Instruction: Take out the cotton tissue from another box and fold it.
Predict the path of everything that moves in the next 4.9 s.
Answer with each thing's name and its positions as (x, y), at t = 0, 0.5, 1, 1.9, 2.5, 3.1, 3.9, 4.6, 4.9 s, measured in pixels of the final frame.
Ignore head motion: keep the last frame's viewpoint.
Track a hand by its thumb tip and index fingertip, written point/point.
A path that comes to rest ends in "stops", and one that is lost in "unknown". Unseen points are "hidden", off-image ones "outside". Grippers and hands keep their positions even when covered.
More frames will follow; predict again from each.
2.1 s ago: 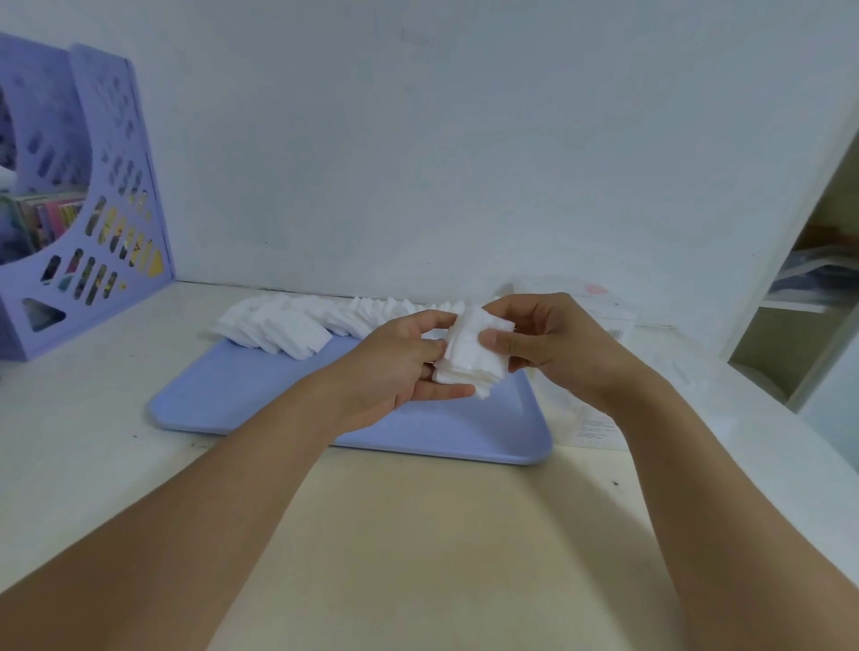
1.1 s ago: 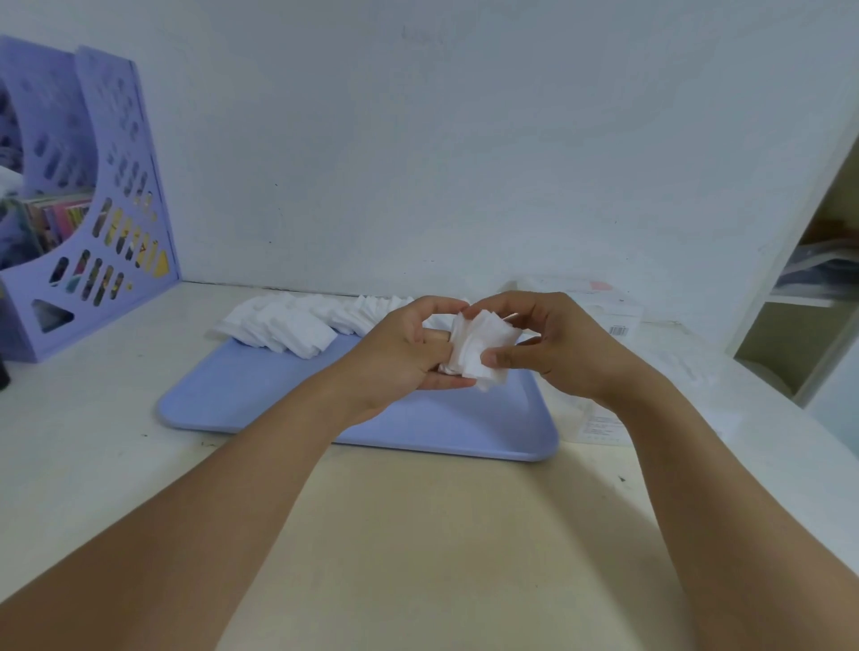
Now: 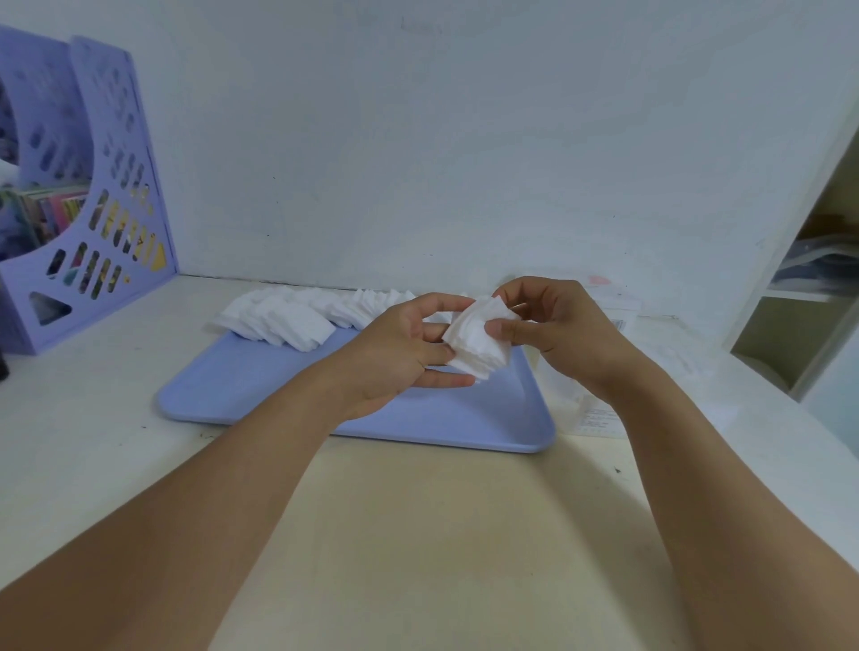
stack of white folded cotton tissues: (479, 337) (479, 347) (485, 358) (478, 341) (471, 349) (580, 366) hidden hidden hidden
left hand: (454, 358)/(478, 312) (452, 330)/(479, 336) (456, 348)/(487, 341) (457, 350)/(470, 317) (460, 358)/(497, 326) (607, 409)/(570, 391) (607, 410)/(571, 396) (241, 316)/(195, 279) (259, 309)/(262, 292)
right hand: (490, 329)/(489, 314) (497, 336)/(491, 322) (494, 347)/(488, 334) (487, 329)/(483, 315) (460, 326)/(447, 308) (566, 343)/(611, 343) (561, 373)/(589, 336) (265, 350)/(319, 305) (267, 335)/(303, 325)

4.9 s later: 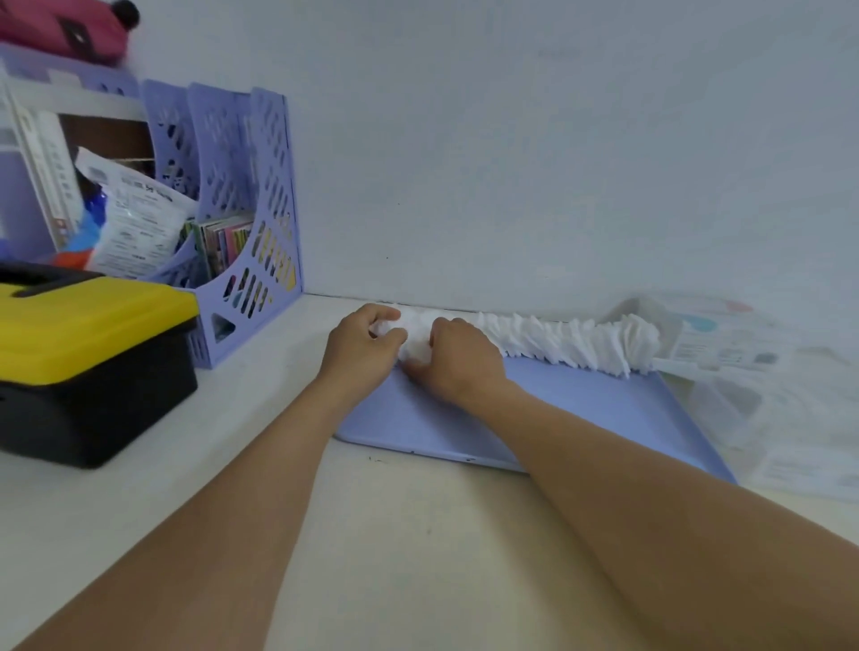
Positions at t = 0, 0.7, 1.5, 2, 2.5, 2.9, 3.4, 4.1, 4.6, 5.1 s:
stack of white folded cotton tissues: (413, 341) (554, 364) (627, 340) (624, 361) (632, 352) (622, 361) (607, 378) (510, 348) (500, 352) (558, 360)
small bunch of white folded cotton tissues: hidden hidden (695, 431) (695, 431) (695, 431) (695, 431) (695, 431) (593, 414) (618, 397) (648, 380)
left hand: (398, 333)/(399, 316) (547, 343)/(553, 346) (591, 317)/(589, 343) (636, 368)/(642, 352) (612, 364)/(629, 348) (615, 345)/(633, 343) (624, 345)/(642, 337) (507, 329)/(507, 335) (494, 335)/(489, 336) (556, 330)/(581, 332)
right hand: (403, 358)/(435, 349) (560, 373)/(559, 343) (646, 324)/(620, 331) (630, 338)/(627, 320) (658, 332)/(653, 329) (641, 341)/(645, 343) (638, 319)/(631, 284) (578, 385)/(586, 399) (582, 405)/(574, 383) (602, 380)/(581, 358)

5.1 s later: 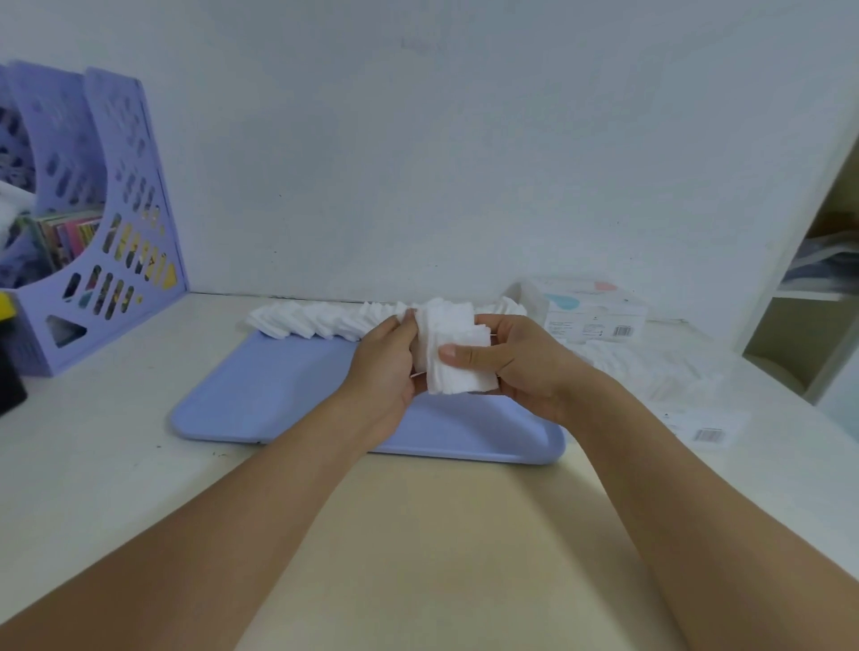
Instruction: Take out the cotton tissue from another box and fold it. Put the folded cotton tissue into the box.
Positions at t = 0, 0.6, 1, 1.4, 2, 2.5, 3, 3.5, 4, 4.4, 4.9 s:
stack of white folded cotton tissues: (421, 342) (424, 337) (457, 343) (453, 356) (433, 346) (576, 311) (600, 329) (596, 368) (578, 380) (567, 391) (565, 391)
small bunch of white folded cotton tissues: (459, 352) (480, 326) hidden hidden hidden hidden hidden hidden hidden hidden hidden
left hand: (412, 313)/(438, 314) (412, 313)/(417, 312) (438, 301)/(462, 318) (469, 347)/(482, 336) (405, 318)/(443, 320) (541, 281)/(527, 294) (610, 419)/(576, 383) (612, 426)/(576, 390) (607, 424)/(572, 390) (605, 422)/(570, 388) (601, 416)/(566, 387)
right hand: (443, 357)/(436, 339) (466, 325)/(468, 308) (450, 321)/(447, 319) (430, 319)/(424, 297) (417, 344)/(446, 297) (555, 282)/(552, 293) (573, 300)/(566, 335) (569, 360)/(580, 370) (566, 374)/(576, 376) (569, 377)/(583, 381) (572, 360)/(585, 369)

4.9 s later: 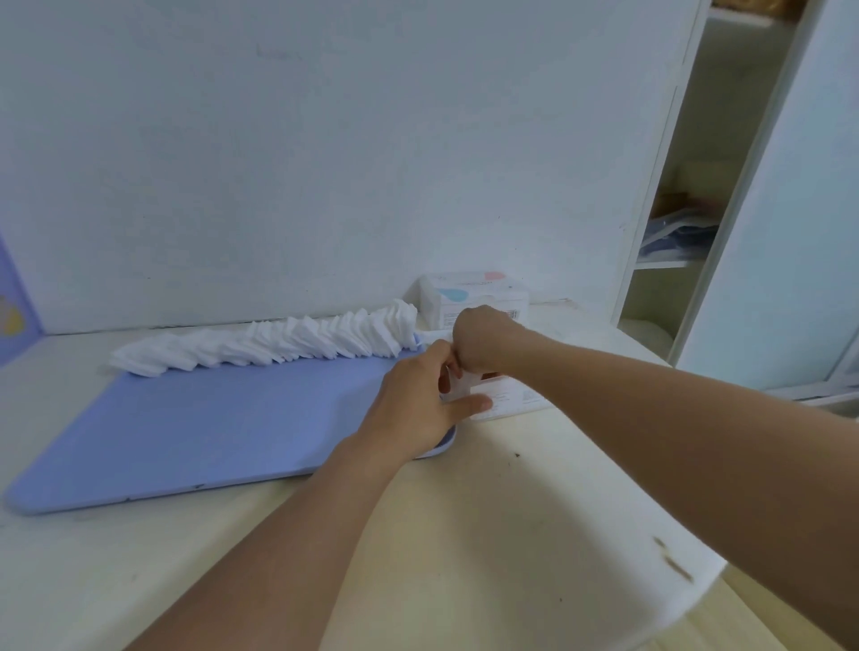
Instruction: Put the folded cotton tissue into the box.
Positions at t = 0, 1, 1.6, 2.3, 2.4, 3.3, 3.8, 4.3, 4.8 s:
thick stack of white folded cotton tissues: (397, 328) (397, 328) (383, 325) (379, 330) (381, 330) (386, 329) (369, 332) (353, 347) (348, 346)
left hand: (489, 400)/(457, 378) (349, 335)/(353, 307) (355, 362)/(359, 336) (361, 360)/(358, 334) (364, 362)/(358, 332) (366, 363)/(357, 335) (356, 306)/(377, 319) (328, 352)/(353, 348) (320, 303)/(369, 322)
right hand: (465, 351)/(474, 358) (414, 297)/(420, 291) (398, 341)/(411, 321) (350, 312)/(388, 322) (358, 304)/(389, 321) (383, 322)/(397, 317) (369, 324)/(378, 292) (361, 332)/(370, 338) (349, 332)/(357, 339)

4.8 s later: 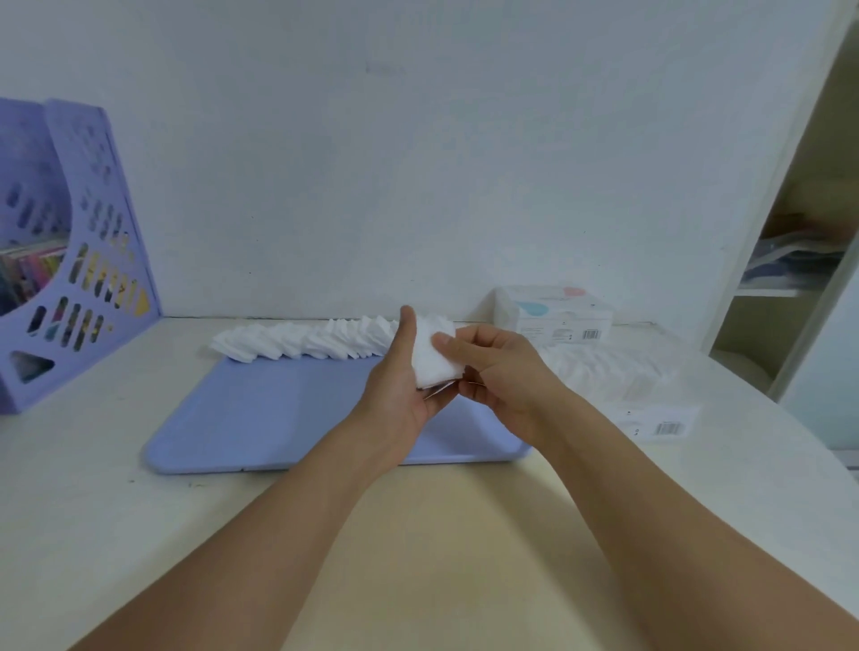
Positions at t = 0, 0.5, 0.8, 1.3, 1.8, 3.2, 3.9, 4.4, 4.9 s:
thick stack of white folded cotton tissues: (435, 353) (429, 345) (429, 349) (431, 345) (436, 353) (435, 371) (442, 363) (450, 355) (437, 377)
left hand: (412, 308)/(453, 331) (418, 321)/(442, 328) (432, 325)/(449, 325) (413, 311)/(446, 324) (419, 316)/(456, 336) (453, 340)/(471, 342) (448, 342)/(472, 350) (435, 317)/(470, 351) (460, 352)/(476, 363)
right hand: (436, 339)/(443, 346) (457, 323)/(444, 331) (449, 330)/(446, 340) (446, 330)/(443, 343) (446, 352)/(436, 342) (433, 410)/(424, 328) (422, 413)/(417, 318) (430, 396)/(428, 336) (417, 428)/(409, 342)

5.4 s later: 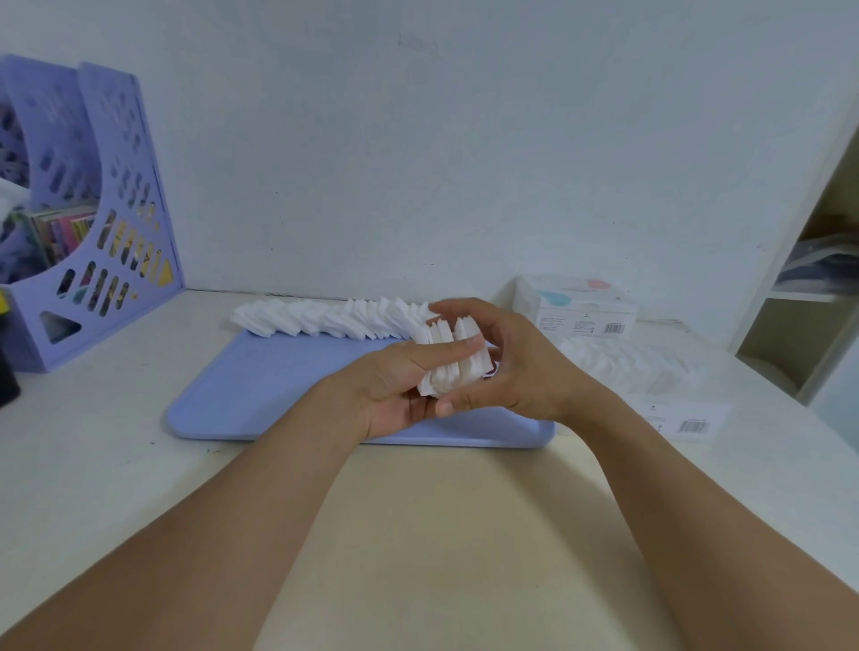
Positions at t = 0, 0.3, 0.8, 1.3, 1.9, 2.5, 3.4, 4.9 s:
thick stack of white folded cotton tissues: (455, 357) (451, 369) (446, 366) (455, 369) (462, 359) (457, 359) (620, 327) hidden
left hand: (483, 340)/(497, 344) (489, 351)/(505, 350) (487, 384)/(499, 363) (489, 405)/(499, 363) (486, 346)/(495, 345) (496, 342)/(504, 351) (551, 378)/(536, 326) (425, 321)/(436, 313)
right hand: (441, 407)/(435, 314) (427, 421)/(421, 327) (438, 429)/(423, 338) (463, 378)/(421, 332) (470, 329)/(448, 320) (447, 377)/(428, 315) (618, 323)/(614, 328) (489, 315)/(503, 290)

